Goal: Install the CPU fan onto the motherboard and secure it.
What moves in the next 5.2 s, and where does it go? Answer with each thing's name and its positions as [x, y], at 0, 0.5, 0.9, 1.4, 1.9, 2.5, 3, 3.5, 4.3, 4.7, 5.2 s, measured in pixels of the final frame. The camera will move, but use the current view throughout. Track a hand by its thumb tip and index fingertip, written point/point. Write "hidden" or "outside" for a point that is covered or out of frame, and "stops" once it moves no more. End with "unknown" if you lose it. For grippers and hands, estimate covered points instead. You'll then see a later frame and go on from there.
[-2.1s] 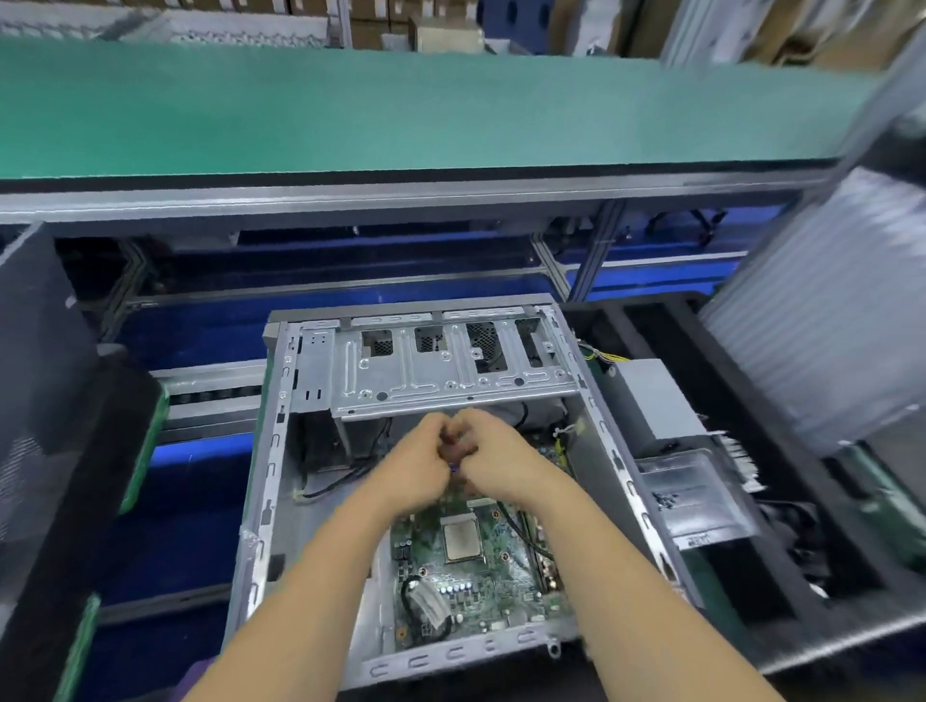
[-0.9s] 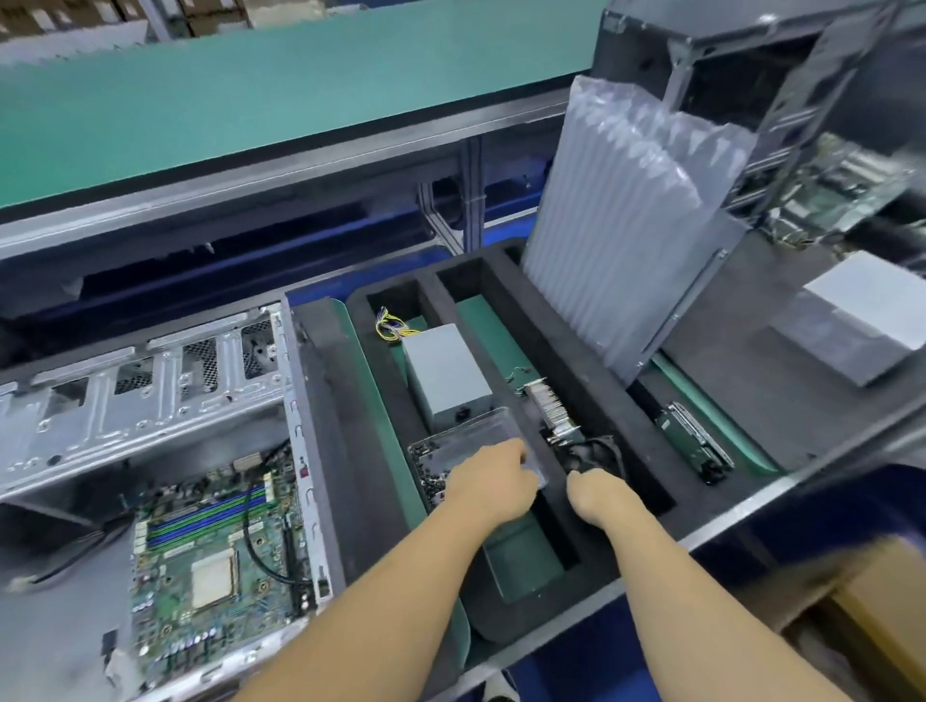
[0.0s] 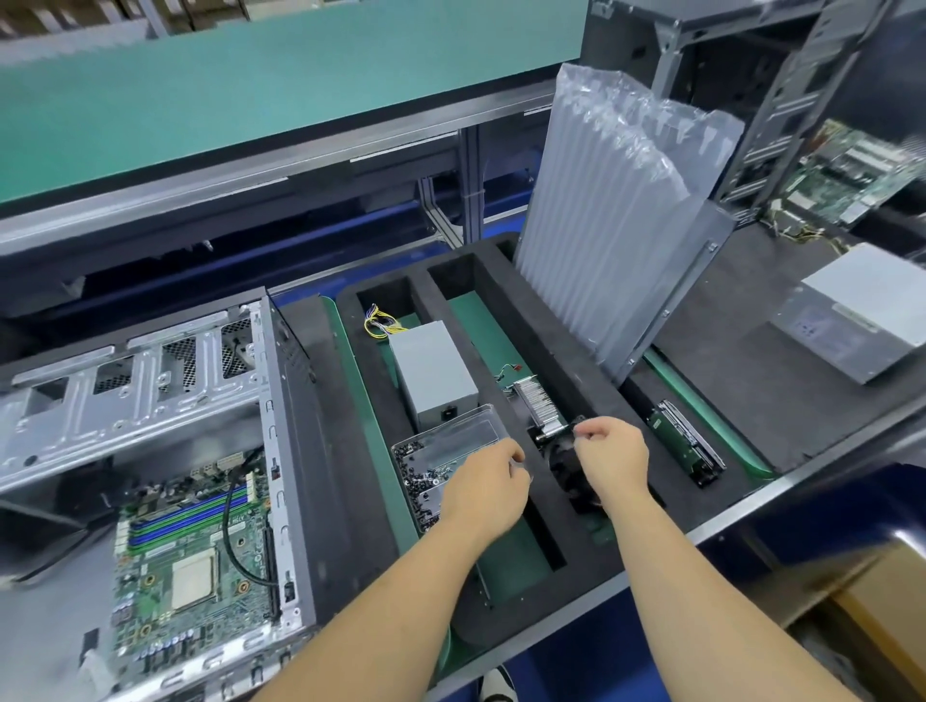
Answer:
black square case fan: [570, 463] [568, 458] [572, 430] [537, 397] [516, 382] [531, 373] [559, 443] hidden hidden hidden hidden
loose black cable with white tag: hidden [574, 472] [574, 472] [574, 472] [555, 437] [591, 285] [428, 251] outside hidden outside outside
left hand: [511, 465]/[525, 462] [543, 460]/[546, 427] [577, 413]/[577, 429] [520, 389]/[529, 407] [516, 380]/[526, 393] [544, 382]/[530, 364] [506, 337]/[506, 315] [98, 415]/[92, 382] [44, 499]/[73, 487] outside [41, 549]/[57, 490]
right hand: [587, 447]/[572, 433] [566, 380]/[557, 371] [564, 343]/[539, 335] [555, 401]/[559, 431] [542, 473]/[571, 469] [628, 333]/[618, 341] [540, 304]/[532, 290] [115, 366]/[128, 384] [53, 578]/[51, 579] [143, 475]/[126, 416] [169, 468]/[161, 468]

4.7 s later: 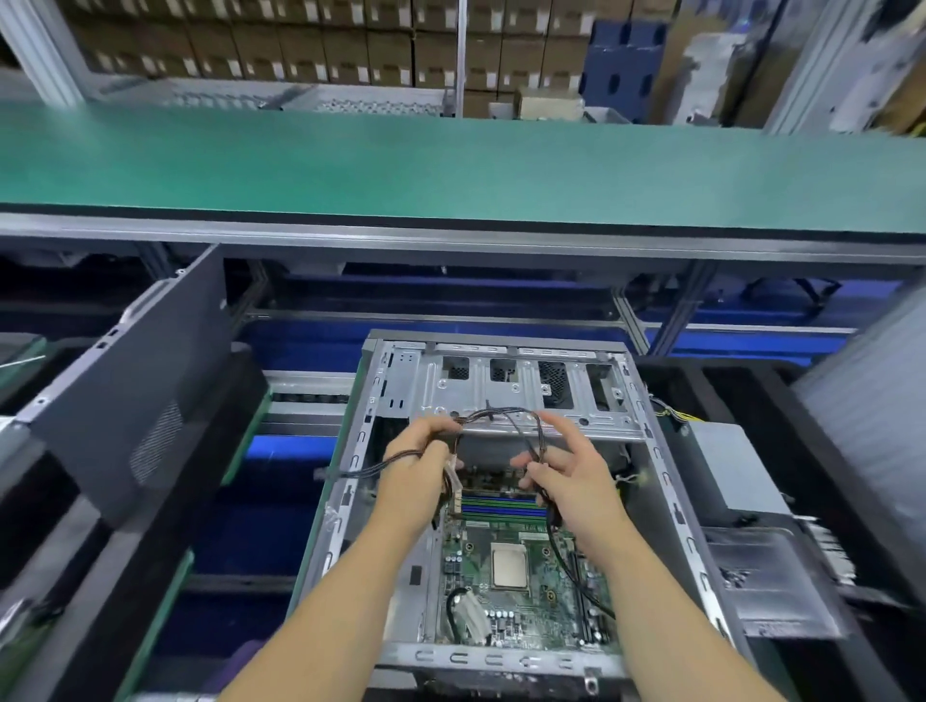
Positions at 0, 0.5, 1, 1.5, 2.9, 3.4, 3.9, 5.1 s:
loose black cable with white tag: [489, 423] [509, 435] [506, 432] [504, 427] [498, 397] [610, 379] [887, 455] [914, 644]
left hand: [437, 450]/[462, 432] [467, 492]/[485, 451] [430, 478]/[448, 462] [457, 479]/[471, 472] [510, 435]/[507, 431] [619, 407]/[605, 394] [875, 506]/[879, 474] [851, 501]/[806, 551]
right hand: [529, 466]/[536, 414] [552, 469]/[546, 466] [584, 443]/[563, 459] [537, 471]/[528, 504] [466, 418]/[464, 414] [581, 381]/[578, 398] [866, 454]/[852, 466] [911, 542]/[876, 559]

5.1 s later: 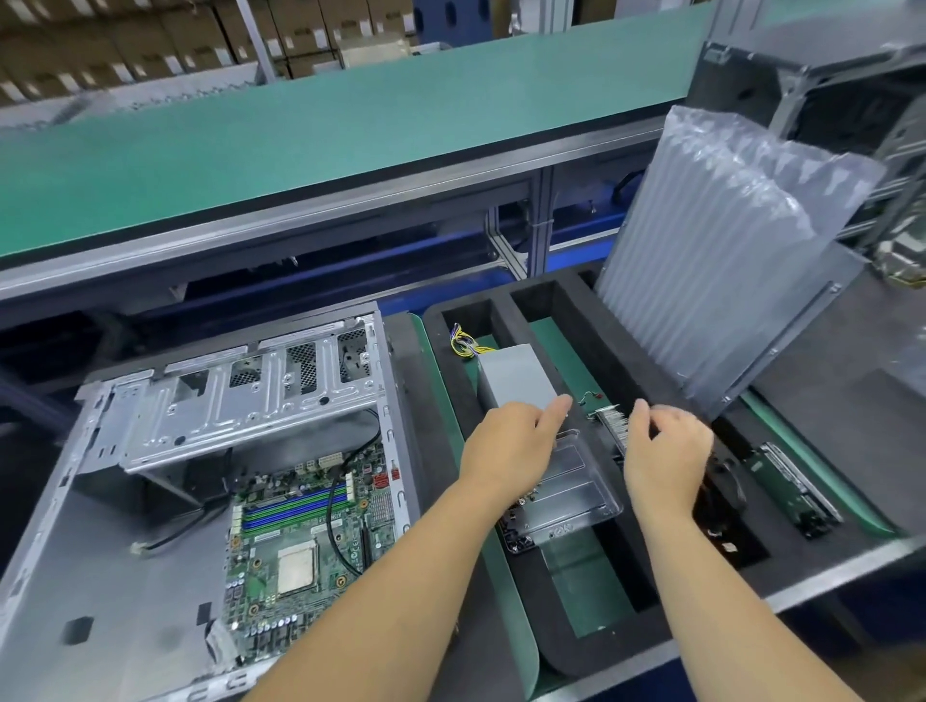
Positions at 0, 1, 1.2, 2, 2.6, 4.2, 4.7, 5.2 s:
long black internal case cable: [330, 518] [328, 562] [327, 568] [362, 527] [374, 540] hidden [331, 452] hidden
left hand: [559, 397]/[542, 454] [321, 429]/[327, 430] [243, 495]/[239, 503] [293, 507]/[306, 512] [326, 506]/[346, 500] unknown
right hand: [644, 409]/[631, 432] [390, 394]/[388, 384] [313, 433]/[310, 433] [385, 479]/[384, 472] [387, 475]/[394, 472] unknown

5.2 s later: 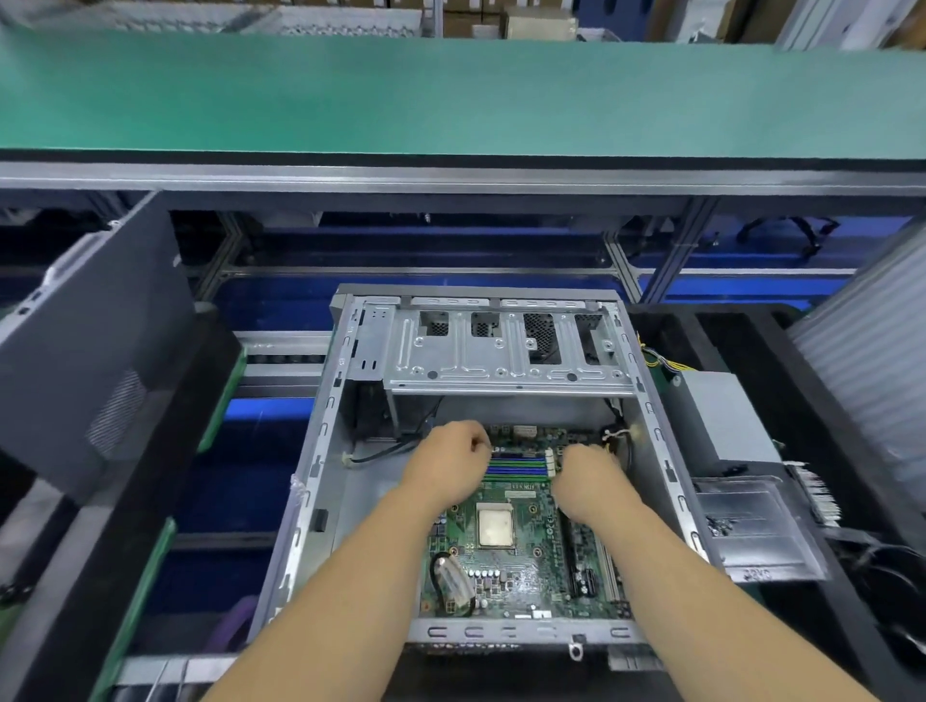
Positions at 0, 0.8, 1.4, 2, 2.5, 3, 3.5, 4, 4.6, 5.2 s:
CPU fan with heatsink and purple label: [815, 494] [815, 494] [815, 494] [815, 494] [815, 494] [815, 494] [815, 494] [813, 478] [791, 484] [803, 499]
left hand: [476, 441]/[492, 450] [498, 462]/[510, 472] [535, 460]/[551, 466] unknown
right hand: [563, 479]/[570, 489] [579, 492]/[582, 502] [616, 491]/[605, 492] [599, 468]/[600, 465] [579, 475]/[580, 463] [573, 477]/[576, 487] [721, 407]/[692, 397] [812, 492]/[821, 484] [821, 533]/[771, 461] [801, 517]/[758, 464]

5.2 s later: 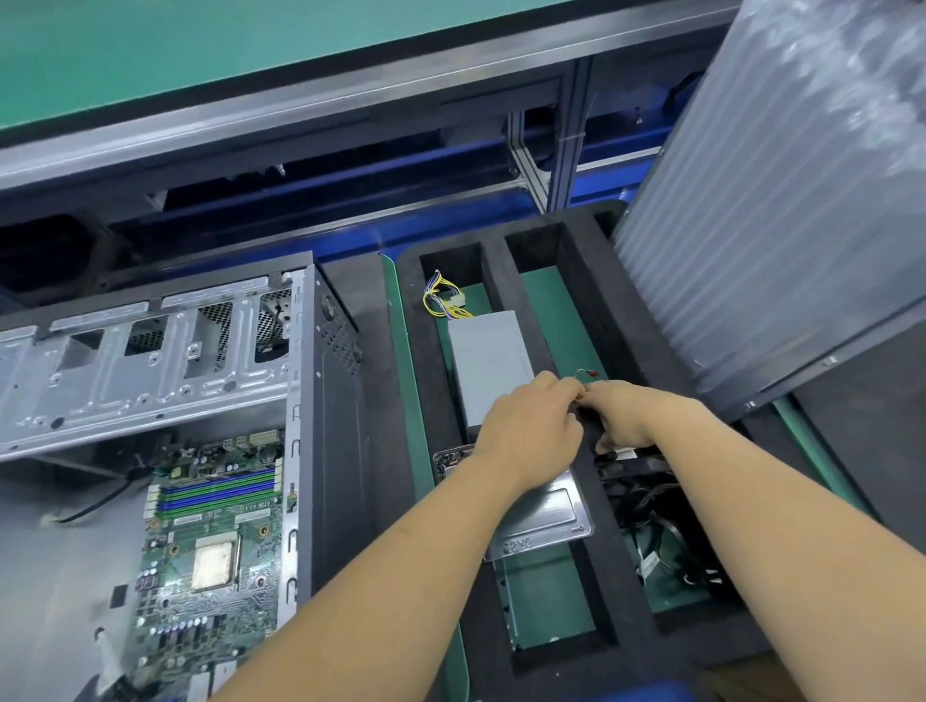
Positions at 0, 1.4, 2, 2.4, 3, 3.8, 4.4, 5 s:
CPU fan with heatsink and purple label: [605, 431] [595, 387] [305, 291] [87, 516] [166, 528] [199, 499] [194, 550] [194, 551]
left hand: [567, 411]/[579, 393] [556, 429]/[569, 397] [304, 377]/[258, 311] [20, 463]/[76, 445] [141, 501]/[148, 493] [97, 500]/[113, 517] [124, 673]/[66, 689] [116, 671]/[64, 678]
right hand: [600, 453]/[568, 399] [596, 430]/[576, 378] [277, 352]/[329, 256] [41, 573]/[105, 480] [152, 588]/[133, 515] [194, 553]/[159, 435] [195, 597]/[132, 506] [192, 601]/[134, 513]

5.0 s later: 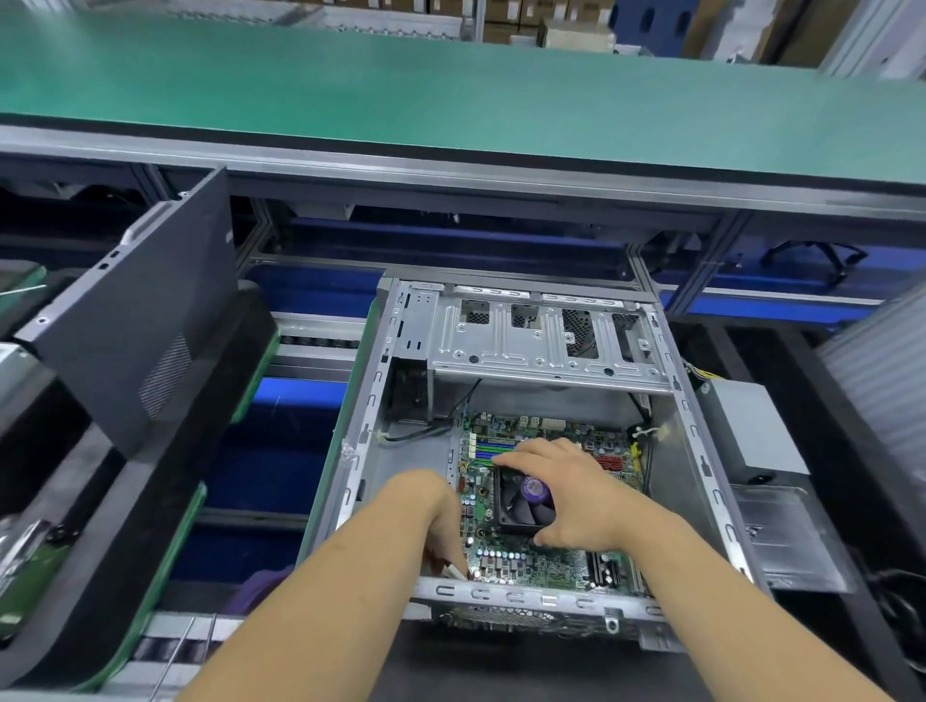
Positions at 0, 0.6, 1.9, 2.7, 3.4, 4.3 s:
CPU fan with heatsink and purple label: [527, 498] [524, 500] [525, 502] [530, 506] [521, 517] [521, 517]
left hand: [455, 577]/[432, 566] [461, 577]/[432, 567] [465, 568]/[436, 556] [425, 477]/[434, 473] [447, 446]/[464, 439] [432, 460]/[419, 458]
right hand: [531, 538]/[493, 450] [530, 538]/[489, 452] [499, 532]/[499, 444] [495, 495]/[500, 438] [463, 461]/[471, 461] [468, 461]/[465, 463]

